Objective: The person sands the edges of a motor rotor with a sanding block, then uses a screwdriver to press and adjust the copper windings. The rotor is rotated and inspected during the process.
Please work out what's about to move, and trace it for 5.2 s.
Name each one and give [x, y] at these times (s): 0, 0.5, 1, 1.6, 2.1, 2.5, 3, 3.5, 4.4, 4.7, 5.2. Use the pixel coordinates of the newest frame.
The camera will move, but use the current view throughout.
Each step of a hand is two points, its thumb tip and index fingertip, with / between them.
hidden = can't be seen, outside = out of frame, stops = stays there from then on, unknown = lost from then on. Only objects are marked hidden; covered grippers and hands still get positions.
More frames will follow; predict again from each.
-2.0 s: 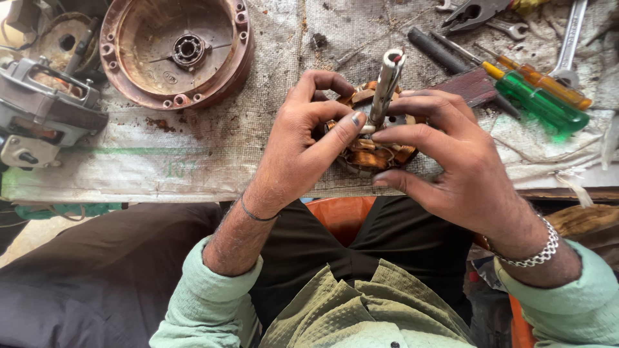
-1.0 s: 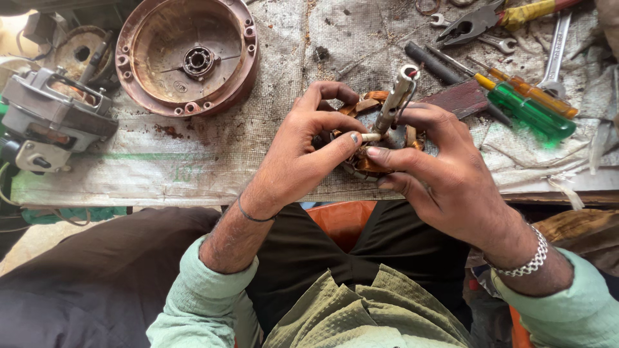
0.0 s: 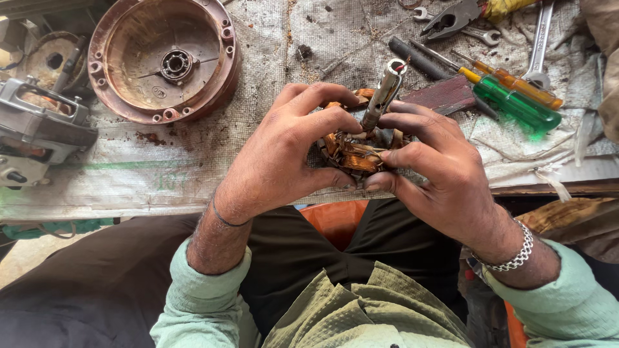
left hand: [342, 184]/[355, 130] [350, 188]/[369, 143] [347, 187]/[365, 143] [347, 183]/[349, 75] [346, 184]/[361, 113] [339, 182]/[352, 114] [334, 177]/[345, 117] [338, 173]/[352, 85] [354, 191]/[364, 79] [348, 191]/[362, 106] [351, 192]/[360, 107]
right hand: [370, 182]/[389, 157] [370, 184]/[385, 158] [367, 187]/[397, 150] [365, 186]/[384, 126] [362, 189]/[384, 117] [362, 189]/[377, 122] [363, 188]/[374, 122] [376, 166]/[388, 114] [403, 152]/[409, 118] [390, 160]/[388, 124] [401, 159]/[396, 127]

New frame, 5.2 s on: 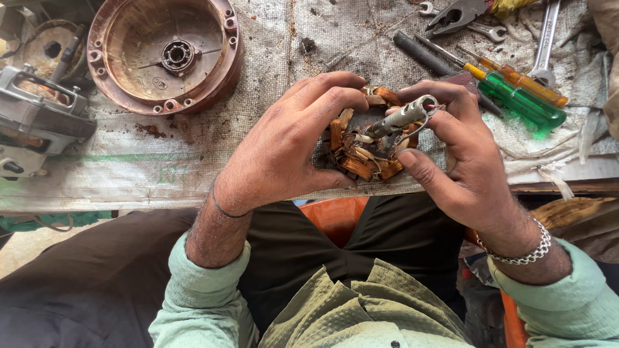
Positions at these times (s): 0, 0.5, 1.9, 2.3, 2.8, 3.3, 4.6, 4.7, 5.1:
left hand: [352, 188]/[363, 102] [347, 180]/[359, 106] [350, 179]/[351, 116] [351, 177]/[353, 116] [351, 176]/[356, 129] [351, 179]/[356, 125] [354, 181]/[350, 53] [347, 181]/[353, 55] [344, 181]/[353, 61]
right hand: [402, 156]/[398, 124] [398, 156]/[399, 119] [367, 193]/[364, 136] [367, 190]/[368, 136] [371, 209]/[362, 146] [380, 184]/[396, 141] [370, 185]/[436, 83] [370, 188]/[433, 86] [369, 183]/[435, 84]

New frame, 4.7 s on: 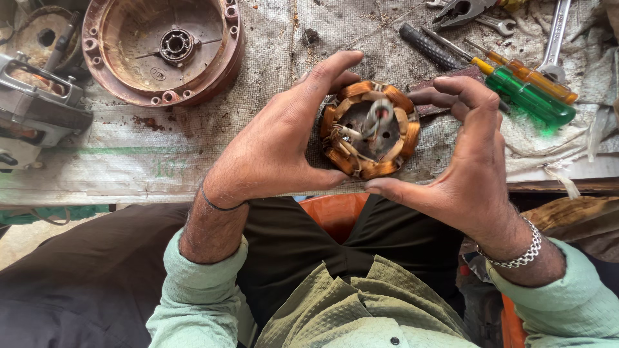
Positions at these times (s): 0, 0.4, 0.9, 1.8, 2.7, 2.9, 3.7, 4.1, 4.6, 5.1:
left hand: [347, 176]/[355, 48] [344, 176]/[355, 53] [340, 173]/[351, 55] [356, 173]/[346, 35] [361, 180]/[343, 38] [367, 182]/[349, 38] [367, 188]/[326, 104] [371, 188]/[328, 103] [377, 188]/[328, 106] [374, 187]/[323, 108]
right hand: [370, 184]/[437, 80] [369, 178]/[438, 79] [395, 150]/[413, 99] [413, 148]/[416, 94] [420, 147]/[401, 131] [428, 142]/[402, 128] [384, 173]/[394, 132] [390, 167]/[398, 132] [393, 167]/[395, 137] [404, 154]/[399, 124]

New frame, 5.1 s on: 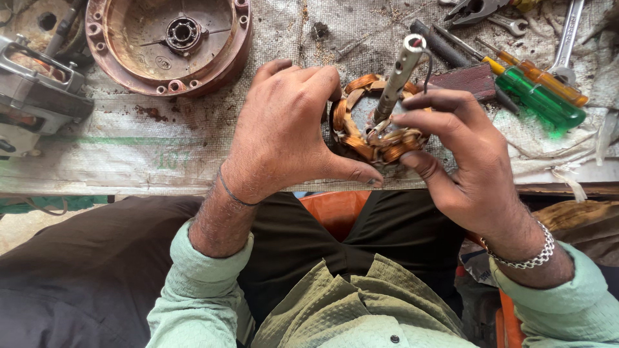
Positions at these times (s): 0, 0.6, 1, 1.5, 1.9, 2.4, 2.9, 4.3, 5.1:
left hand: [378, 186]/[329, 105] [370, 175]/[359, 52] [365, 175]/[368, 70] [366, 165]/[366, 88] [369, 164]/[362, 94] [369, 158]/[359, 101] [378, 162]/[365, 104] [369, 172]/[362, 109] [352, 168]/[364, 108]
right hand: [408, 154]/[405, 123] [437, 152]/[422, 127] [413, 153]/[407, 146] [415, 155]/[423, 129] [413, 157]/[420, 131] [412, 159]/[419, 131] [423, 168]/[426, 127] [412, 167]/[421, 117] [413, 172]/[424, 114]

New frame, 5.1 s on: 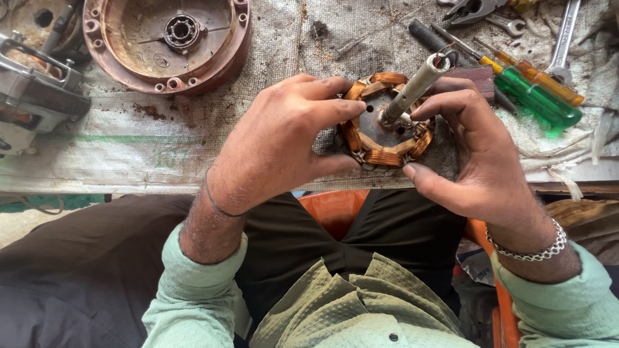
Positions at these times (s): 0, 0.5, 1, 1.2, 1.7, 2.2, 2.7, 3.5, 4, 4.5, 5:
left hand: [350, 168]/[363, 108] [360, 163]/[359, 73] [372, 171]/[387, 40] [373, 176]/[387, 49] [373, 159]/[373, 50] [365, 161]/[371, 34] [384, 169]/[375, 29] [368, 160]/[354, 17] [349, 162]/[351, 27] [357, 159]/[350, 15] [358, 156]/[347, 22]
right hand: [411, 172]/[423, 114] [409, 170]/[426, 105] [404, 171]/[423, 102] [404, 173]/[421, 105] [415, 169]/[423, 102] [414, 169]/[426, 100] [402, 164]/[425, 98] [416, 163]/[436, 95] [412, 163]/[432, 96] [403, 164]/[425, 95] [410, 168]/[432, 100]

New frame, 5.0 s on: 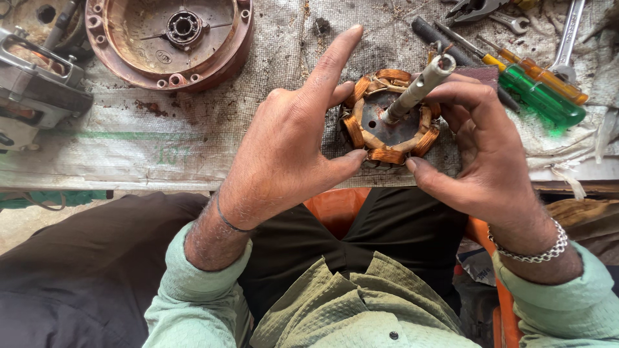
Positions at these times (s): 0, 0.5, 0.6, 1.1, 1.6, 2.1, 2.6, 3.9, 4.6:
left hand: [358, 154]/[348, 18] [353, 155]/[338, 20] [352, 152]/[337, 16] [348, 153]/[331, 20] [352, 154]/[339, 12] [361, 148]/[345, 4] [353, 148]/[334, 11] [350, 148]/[340, 14] [361, 150]/[344, 17]
right hand: [410, 166]/[432, 97] [404, 166]/[427, 93] [404, 166]/[427, 93] [405, 166]/[427, 95] [407, 165]/[428, 96] [408, 163]/[429, 94] [406, 165]/[422, 96] [405, 164]/[424, 99] [404, 165]/[426, 118]

